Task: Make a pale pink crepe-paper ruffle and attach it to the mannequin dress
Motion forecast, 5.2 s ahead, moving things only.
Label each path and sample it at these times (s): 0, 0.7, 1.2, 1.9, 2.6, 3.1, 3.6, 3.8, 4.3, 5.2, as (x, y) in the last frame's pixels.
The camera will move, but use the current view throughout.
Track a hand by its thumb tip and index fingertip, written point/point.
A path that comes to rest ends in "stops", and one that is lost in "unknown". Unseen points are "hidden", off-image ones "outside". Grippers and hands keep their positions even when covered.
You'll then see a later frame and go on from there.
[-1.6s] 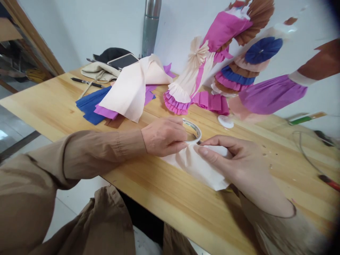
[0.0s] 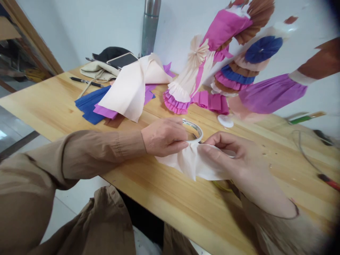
pale pink crepe-paper ruffle strip: (190, 161) (189, 163) (190, 162) (184, 167) (188, 165) (226, 162) (195, 135) (196, 131) (193, 137) (199, 156)
white tape roll: (190, 131) (190, 134) (190, 134) (189, 140) (193, 139) (196, 139) (188, 110) (184, 110) (185, 114) (195, 130)
left hand: (190, 144)/(173, 145) (192, 148)/(175, 151) (194, 150)/(176, 153) (190, 156)/(177, 155) (191, 153)/(177, 158) (196, 140)/(188, 148) (191, 125)/(184, 132) (188, 122)/(178, 131) (193, 125)/(176, 134) (193, 148)/(180, 150)
right hand: (197, 147)/(205, 153) (199, 151)/(202, 161) (195, 148)/(206, 155) (190, 153)/(193, 155) (204, 154)/(192, 145) unknown

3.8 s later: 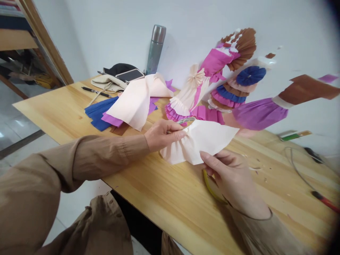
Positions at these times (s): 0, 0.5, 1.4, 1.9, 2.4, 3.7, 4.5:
pale pink crepe-paper ruffle strip: (195, 142) (193, 148) (198, 166) (195, 163) (196, 165) (200, 168) (201, 172)
white tape roll: (185, 123) (186, 127) (195, 142) (192, 139) stops
left hand: (189, 134)/(179, 142) (193, 137)/(177, 144) (193, 158)/(181, 159) (191, 154)/(177, 155) (191, 153)/(174, 157) (192, 157)/(178, 158) (193, 157)/(180, 158)
right hand: (199, 152)/(201, 161) (199, 152)/(201, 156) (211, 156)/(211, 132) (204, 159)/(207, 165) (197, 157)/(200, 164) (207, 158)/(208, 161) (198, 155)/(200, 163)

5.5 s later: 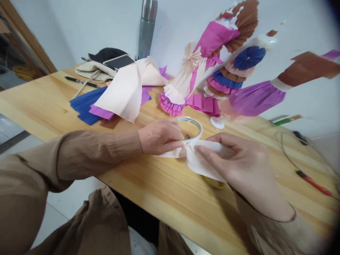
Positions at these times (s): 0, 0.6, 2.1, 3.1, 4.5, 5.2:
pale pink crepe-paper ruffle strip: (195, 157) (194, 157) (189, 132) (196, 157) stops
white tape roll: (188, 130) (188, 131) (181, 113) (189, 132) stops
left hand: (186, 144)/(170, 149) (186, 145)/(169, 148) (181, 122)/(169, 131) (185, 145)/(171, 149) (187, 145)/(172, 150) (188, 150)/(174, 153)

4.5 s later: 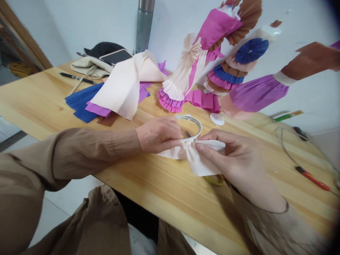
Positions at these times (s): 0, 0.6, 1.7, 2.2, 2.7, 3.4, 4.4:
pale pink crepe-paper ruffle strip: (193, 155) (194, 156) (194, 143) (194, 153) (189, 152) stops
right hand: (194, 145)/(197, 148) (191, 145)/(200, 147) (215, 144)/(207, 142) (201, 141)/(205, 145) (195, 144)/(207, 145) (203, 138)/(209, 141) (202, 138)/(203, 143)

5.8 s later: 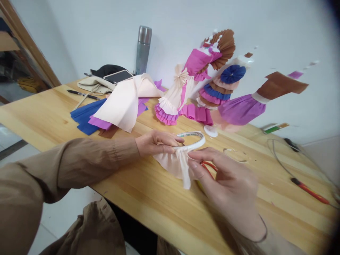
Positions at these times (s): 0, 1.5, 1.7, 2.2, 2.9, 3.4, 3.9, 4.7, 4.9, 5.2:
pale pink crepe-paper ruffle strip: (176, 164) (178, 163) (173, 165) (169, 168) (175, 163) (178, 164) stops
white tape roll: (190, 141) (184, 142) (183, 144) (179, 150) (186, 137) (184, 136) (182, 136) (183, 137) stops
left hand: (179, 153)/(182, 157) (169, 157)/(177, 146) (174, 155)/(179, 150) (176, 158)/(171, 162) (177, 147)/(172, 150) (182, 148)/(170, 153) (183, 149)/(173, 154) (183, 151)/(173, 156) (184, 152)/(170, 157) (185, 153)/(171, 158)
right hand: (192, 161)/(187, 158) (199, 151)/(192, 149) (194, 154)/(187, 153) (184, 160)/(184, 163) (208, 147)/(208, 136) (188, 152)/(189, 155) (185, 156)/(183, 156) (187, 150)/(194, 158) (187, 151)/(193, 159) (190, 153)/(194, 161)

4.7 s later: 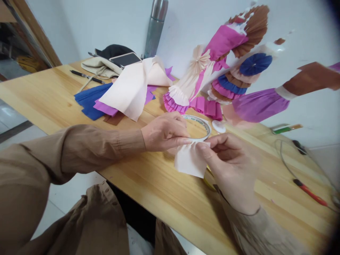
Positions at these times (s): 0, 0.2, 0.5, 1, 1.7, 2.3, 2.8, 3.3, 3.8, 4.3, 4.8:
pale pink crepe-paper ruffle strip: (188, 157) (187, 156) (188, 157) (188, 154) (188, 153) (187, 147) (188, 153) (190, 154) (192, 147) (183, 136) (186, 137)
white tape roll: (195, 129) (195, 129) (195, 131) (194, 130) (193, 129) (192, 126) (193, 129) (194, 130) (191, 124) (184, 117) (187, 116)
right hand: (198, 142)/(205, 151) (197, 143)/(203, 152) (201, 145)/(204, 154) (203, 143)/(204, 148) (201, 143)/(202, 147) (202, 143)/(201, 142) (201, 142)/(201, 147) (199, 139)/(208, 147) (211, 141)/(199, 148) (232, 137)/(210, 147) (218, 136)/(209, 137)

